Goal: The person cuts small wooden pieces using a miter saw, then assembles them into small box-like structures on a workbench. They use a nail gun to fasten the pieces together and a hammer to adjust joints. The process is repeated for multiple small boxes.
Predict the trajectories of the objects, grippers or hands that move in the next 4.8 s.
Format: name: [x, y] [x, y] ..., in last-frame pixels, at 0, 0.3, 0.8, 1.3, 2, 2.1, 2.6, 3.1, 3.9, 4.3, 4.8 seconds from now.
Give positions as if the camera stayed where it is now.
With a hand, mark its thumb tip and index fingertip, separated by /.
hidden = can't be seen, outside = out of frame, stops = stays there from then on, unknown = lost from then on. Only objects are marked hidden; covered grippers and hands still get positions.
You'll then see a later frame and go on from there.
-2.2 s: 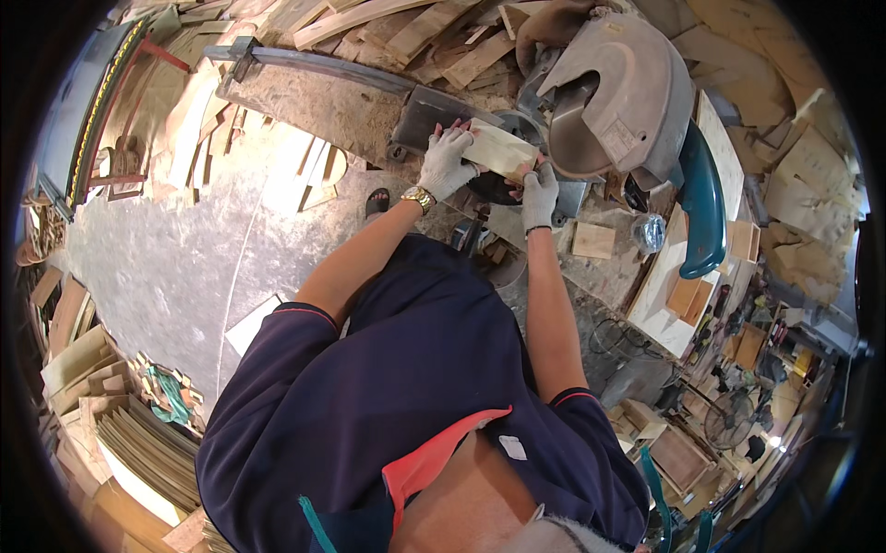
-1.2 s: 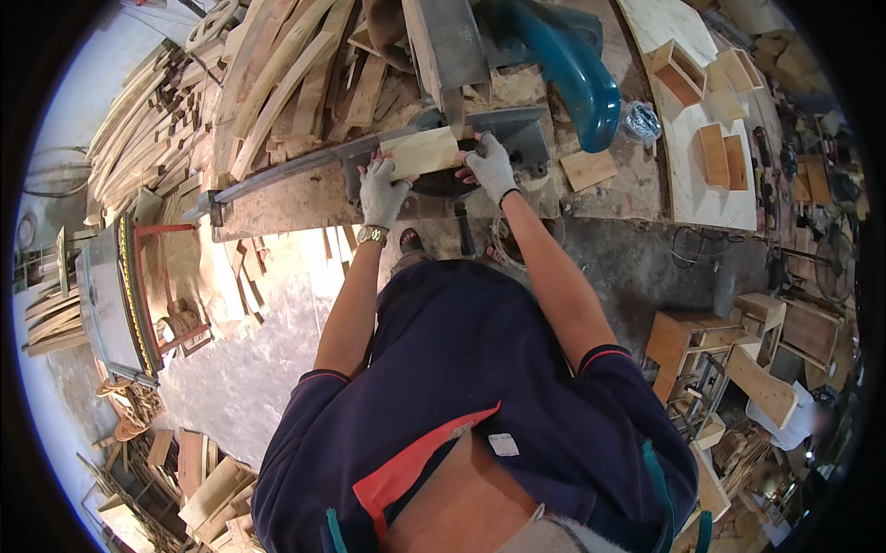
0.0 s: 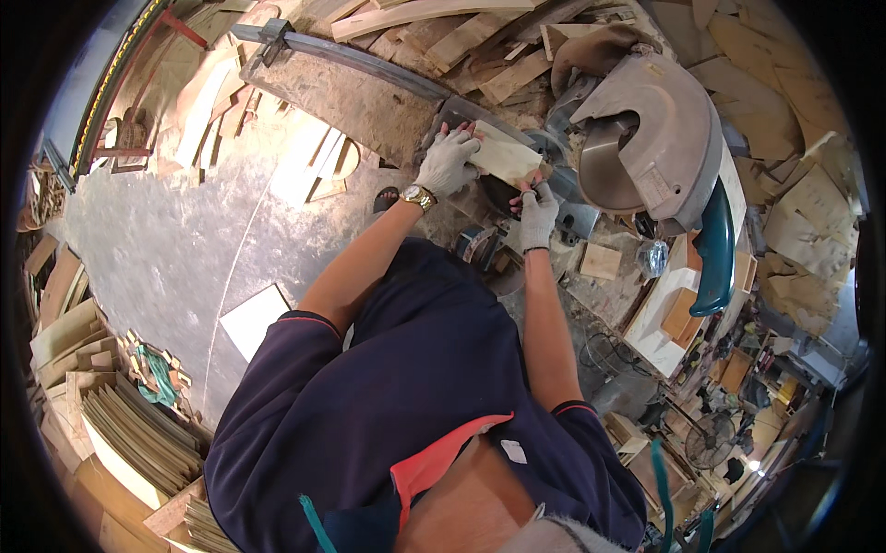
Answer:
miter saw head with teal handle: [662, 145] [662, 145] [662, 145] [662, 145] [662, 145] [652, 171] [591, 194] [584, 197] [581, 195] [571, 197] [633, 194]
left hand: [482, 172]/[478, 145] [482, 173]/[479, 143] [481, 173]/[478, 143] [472, 173]/[473, 141] [472, 171]/[465, 149] [473, 173]/[466, 151] [467, 174]/[463, 153] [466, 171]/[467, 154] [462, 173]/[465, 157] [461, 174]/[463, 156] [460, 170]/[466, 141]
right hand: [523, 184]/[534, 169] [525, 185]/[534, 171] [522, 185]/[532, 171] [530, 177]/[523, 174] [731, 223]/[716, 214] [718, 207]/[713, 200] [582, 276]/[593, 270] [566, 278]/[576, 272] [556, 283]/[567, 274] [545, 280]/[557, 270] [639, 249]/[650, 233]

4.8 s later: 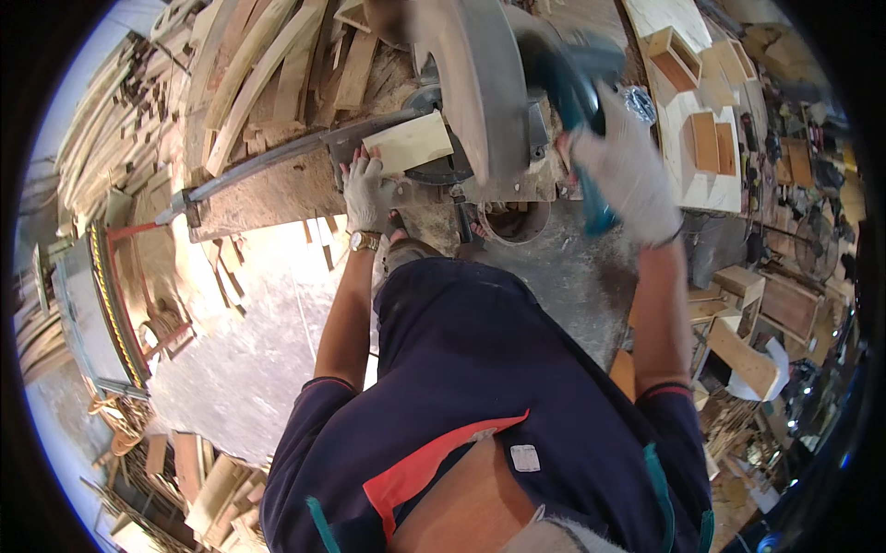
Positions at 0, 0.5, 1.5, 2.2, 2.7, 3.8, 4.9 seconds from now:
pale rectangular wooden panel: [408, 144] [413, 142] [541, 218] [573, 189] [618, 169] stops
miter saw head with teal handle: [505, 86] [518, 32] stops
short wooden strip: hidden hidden [491, 227] [529, 180] [507, 190] [390, 239] [421, 142]
narrow wooden strip: hidden hidden [653, 135] [653, 135] [653, 135] [437, 144] [419, 122]
left hand: [394, 173]/[377, 149] [398, 159]/[368, 135] [510, 212]/[494, 192] [521, 192]/[521, 190] [500, 212]/[499, 207] [348, 216]/[355, 216] [386, 150]/[382, 149]
right hand: [562, 132]/[572, 102] [466, 116]/[466, 106] [551, 215]/[532, 208] [570, 182]/[557, 178] [624, 132]/[636, 135] [472, 146]/[471, 134] [452, 128]/[446, 121]

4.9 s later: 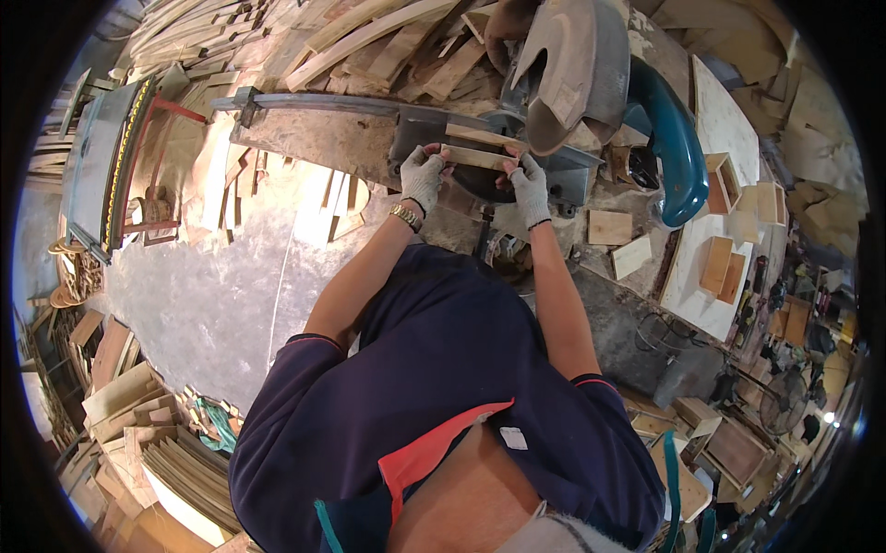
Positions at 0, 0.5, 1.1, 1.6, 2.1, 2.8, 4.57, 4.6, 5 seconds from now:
short wooden strip: [476, 158] [487, 152] [446, 210] [468, 222] [475, 230] [469, 237] [472, 211] [474, 211] [488, 202]
left hand: [444, 149]/[441, 147] [455, 145]/[452, 137] [415, 183]/[417, 173] [451, 184]/[454, 182] [456, 191]/[460, 192] [437, 204]/[442, 200] [455, 195]/[448, 176] stops
right hand: [508, 158]/[505, 151] [523, 153]/[521, 148] [482, 225]/[475, 220] [504, 238]/[496, 245] [511, 251]/[503, 252] [505, 246]/[499, 253] [503, 224]/[498, 235] [502, 224]/[498, 237] [532, 214]/[525, 225]

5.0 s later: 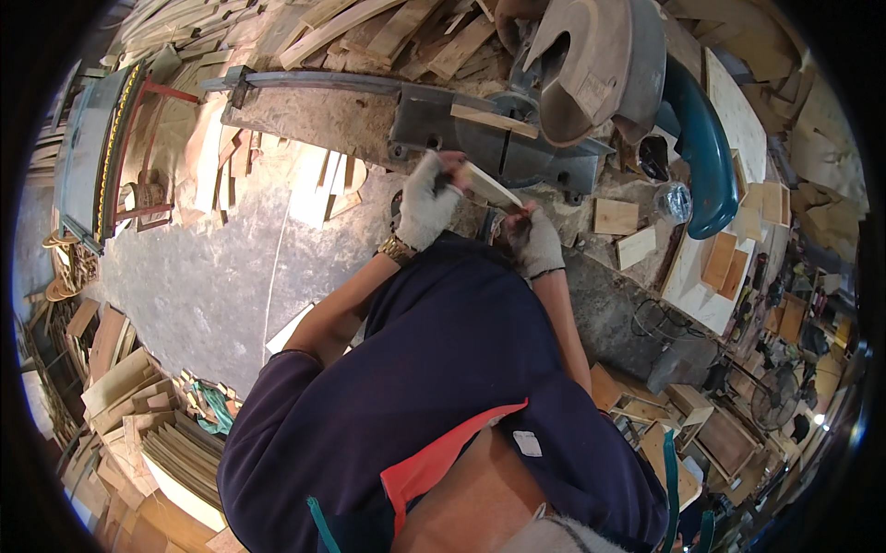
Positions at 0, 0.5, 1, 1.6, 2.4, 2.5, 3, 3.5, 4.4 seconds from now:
miter saw head with teal handle: [615, 77] [615, 77] [615, 77] [615, 77] [615, 77] [615, 77] [615, 77] [615, 77] [596, 109]
short wooden strip: [491, 187] [471, 193] [490, 141] [494, 121] [493, 121] [494, 121] [475, 119] [465, 118] [475, 120]
left hand: [460, 176]/[454, 155] [433, 167]/[433, 166] [466, 133]/[454, 136] [467, 114]/[454, 110] [463, 112]/[455, 111] [464, 112]/[456, 112] [440, 106]/[439, 107] [428, 106]/[427, 105] [445, 110]/[442, 109]
right hand: [536, 198]/[529, 210] [502, 215]/[509, 188] [526, 147]/[526, 146] [526, 130]/[532, 126] [522, 130]/[529, 129] [523, 131]/[530, 129] [518, 145]/[518, 131] [633, 158]/[619, 150] [646, 187]/[672, 139]

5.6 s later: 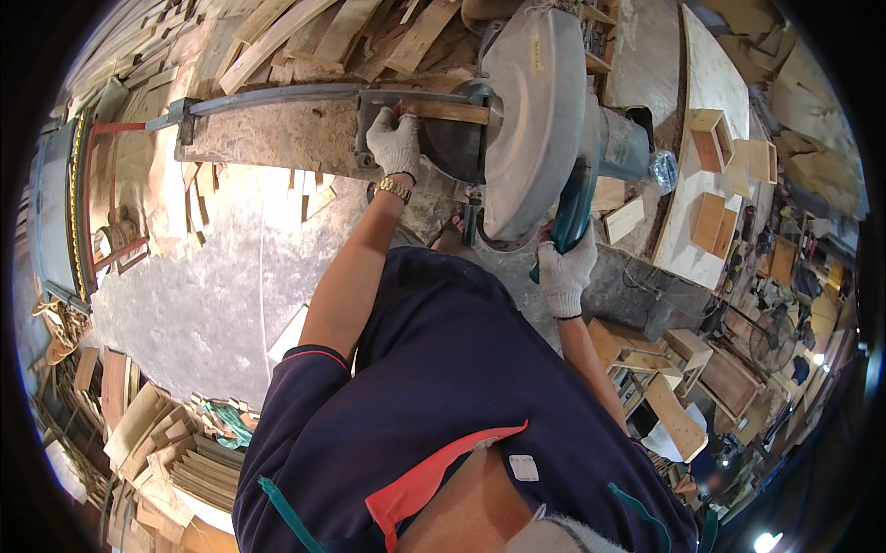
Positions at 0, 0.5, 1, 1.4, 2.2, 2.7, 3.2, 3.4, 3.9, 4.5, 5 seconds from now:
pale rectangular wooden panel: [624, 218] [624, 218] [624, 218] [624, 218] [624, 218] [624, 218] [624, 218] [624, 218] [624, 218] [601, 210] [723, 261]
miter saw head with teal handle: [547, 127] [546, 130] [536, 131] [616, 99] [580, 54] stops
short wooden strip: [443, 112] [445, 113] [442, 111] [442, 116] [377, 327] [423, 353] [576, 334] [608, 316] [651, 247] [681, 196] [681, 196]
narrow wooden strip: hidden hidden hidden [448, 107] hidden hidden [579, 329] [614, 327] [700, 284] [719, 235] [719, 235]
small wooden offcut: hidden hidden hidden [562, 167] [468, 109] [521, 278] hidden hidden hidden hidden hidden
left hand: [409, 108]/[403, 106] [411, 111]/[405, 109] [409, 110]/[402, 110] [432, 122]/[401, 97] [386, 330]/[373, 336] [431, 350]/[425, 358] [571, 348]/[561, 344] [607, 328]/[597, 322] [653, 267]/[647, 256] [602, 214]/[596, 184] [705, 267]/[717, 234]
right hand: [549, 237]/[557, 224] [544, 238]/[554, 226] [535, 233]/[558, 215] [662, 136]/[651, 123] [471, 123]/[483, 115] [522, 290]/[525, 292] [588, 329]/[578, 305] [626, 317]/[620, 309] [701, 289]/[696, 284] [721, 249]/[718, 248] [725, 248]/[720, 239]

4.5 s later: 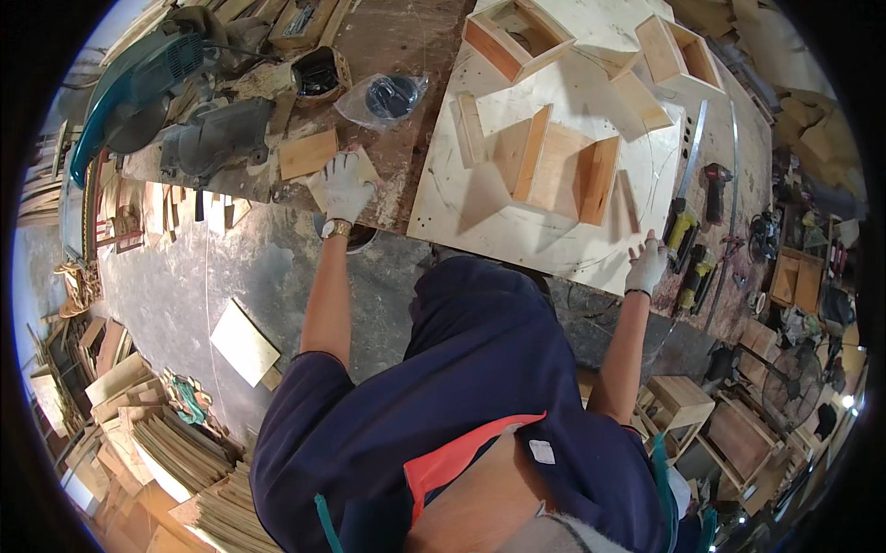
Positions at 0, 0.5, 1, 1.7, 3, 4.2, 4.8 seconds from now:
pale rectangular wooden panel: [346, 176] [541, 202] [602, 271] [512, 165] [585, 196] [592, 201] [592, 202]
three-sided wooden box frame: [561, 169] [561, 169] [561, 169] [558, 168] [561, 152] [537, 143] [540, 138]
left hand: [378, 185]/[354, 150] [532, 234]/[502, 153] [582, 300]/[565, 212] [424, 161]/[443, 160] [504, 198]/[512, 164] [550, 196]/[555, 184] [559, 196]/[562, 182]
right hand: [652, 233]/[653, 235] [551, 182]/[540, 170] [590, 222]/[578, 237] [575, 226]/[580, 208] [594, 202]/[602, 189] [576, 213]/[578, 186] [566, 204]/[569, 189]

